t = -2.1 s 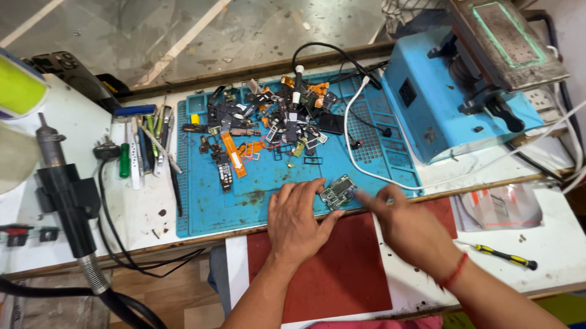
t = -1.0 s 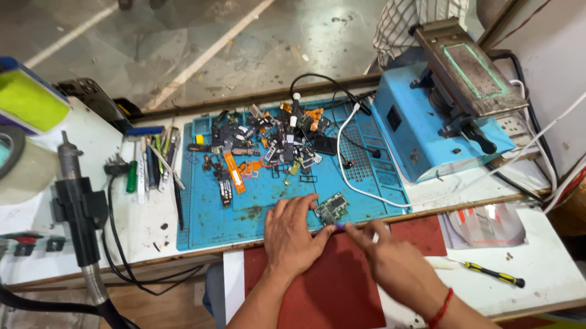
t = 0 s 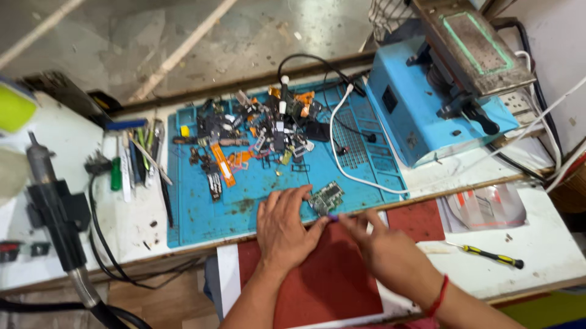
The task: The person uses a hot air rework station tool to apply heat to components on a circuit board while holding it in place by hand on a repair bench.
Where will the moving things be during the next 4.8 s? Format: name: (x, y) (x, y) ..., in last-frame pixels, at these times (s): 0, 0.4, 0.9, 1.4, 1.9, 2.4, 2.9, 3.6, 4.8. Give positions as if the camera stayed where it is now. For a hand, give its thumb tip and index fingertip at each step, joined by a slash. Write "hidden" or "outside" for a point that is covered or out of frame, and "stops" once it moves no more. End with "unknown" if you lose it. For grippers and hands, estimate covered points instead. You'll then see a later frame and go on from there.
black hot air gun with hose: (56, 218) (56, 218) (15, 213) (262, 235) (275, 267) (233, 173) (242, 184) (247, 190) (246, 199)
purple and green toothbrush: (341, 221) (375, 253) (381, 255) (373, 262) stops
left hand: (328, 220)/(309, 188) (140, 250)/(144, 242) (3, 271)/(38, 253) (210, 267)/(211, 252) (303, 276)/(282, 250) (246, 160)/(251, 162) (257, 167)/(259, 169) (264, 172)/(265, 176) (263, 180)/(263, 186)
right hand: (363, 244)/(342, 216) (387, 261)/(376, 245) (388, 254)/(387, 244) (353, 247)/(365, 198) (311, 270)/(297, 227) (319, 222)/(318, 188) (323, 212)/(317, 184) (326, 213)/(318, 187) (323, 204)/(315, 184)

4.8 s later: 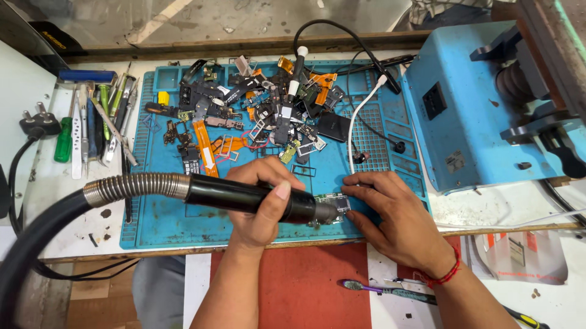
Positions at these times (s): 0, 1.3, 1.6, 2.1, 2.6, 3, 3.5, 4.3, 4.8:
left hand: (283, 181)/(279, 185) (284, 173)/(279, 179) (284, 175)/(282, 182) (273, 174)/(272, 177) (284, 177)/(282, 181) (277, 175)/(276, 180) (286, 179)/(284, 184) (278, 179)/(278, 183) (287, 181)/(284, 186)

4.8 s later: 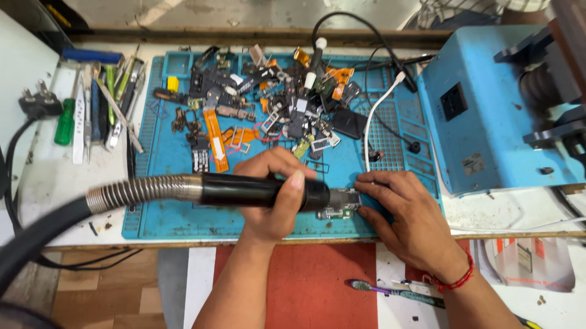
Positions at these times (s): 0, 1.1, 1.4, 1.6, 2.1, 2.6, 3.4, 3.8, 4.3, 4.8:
black hot air gun with hose: (267, 193) (256, 191) (263, 188) (262, 189) (263, 189) (253, 187) (278, 195) (266, 188) (266, 194) (265, 195)
left hand: (300, 176)/(294, 181) (296, 177)/(287, 179) (302, 175)/(294, 178) (300, 175)/(291, 179) (302, 176)/(295, 181) (286, 170)/(283, 177) (306, 177)/(300, 181) (295, 172)/(293, 179) stops

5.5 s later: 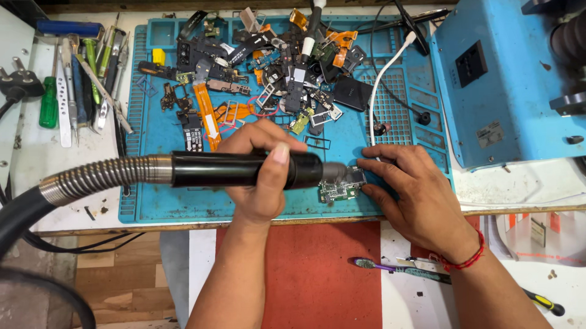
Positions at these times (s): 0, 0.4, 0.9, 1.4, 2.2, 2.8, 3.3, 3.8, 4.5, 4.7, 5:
black hot air gun with hose: (251, 170) (255, 173) (258, 173) (257, 172) (262, 171) (255, 176) (262, 176) (262, 178) (260, 175) (247, 175) (249, 179)
left hand: (285, 153)/(286, 154) (291, 159)/(289, 164) (291, 156)/(288, 159) (292, 152)/(287, 155) (296, 154)/(290, 157) (290, 154)/(290, 159) (297, 155)/(294, 158) (295, 157)/(292, 160) (292, 156)/(293, 159) (285, 152)/(285, 155) (286, 153)/(283, 155)

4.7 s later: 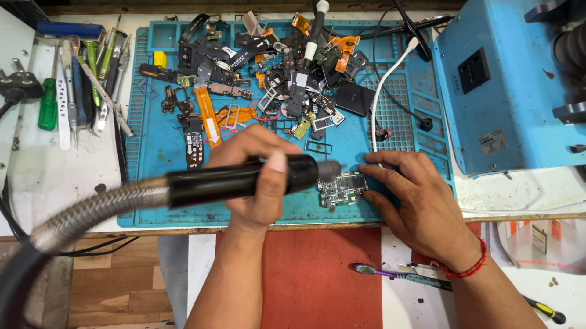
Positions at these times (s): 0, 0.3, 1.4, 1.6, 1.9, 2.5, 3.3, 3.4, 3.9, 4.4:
black hot air gun with hose: (247, 180) (250, 184) (260, 182) (261, 177) (245, 237) (245, 257) (248, 255) (253, 256) (248, 251) (255, 249)
left hand: (286, 158)/(286, 160) (287, 158)/(284, 160) (291, 161)/(288, 163) (292, 156)/(297, 148) (273, 228)/(277, 195) (280, 246)/(279, 207) (285, 241)/(279, 204) (288, 243)/(283, 206) (286, 235)/(280, 202) (292, 232)/(286, 202)
right hand: (367, 195)/(363, 169) (368, 196)/(363, 168) (366, 197)/(363, 169) (371, 197)/(367, 168) (371, 205)/(368, 179) (370, 207)/(365, 179) (365, 201)/(358, 176) stops

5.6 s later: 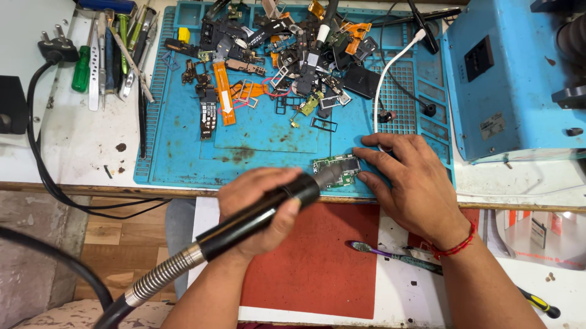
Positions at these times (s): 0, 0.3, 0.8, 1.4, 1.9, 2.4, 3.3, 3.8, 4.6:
black hot air gun with hose: (261, 215) (262, 218) (260, 215) (253, 213) (252, 213) (254, 216) (257, 213) (251, 208) (253, 209)

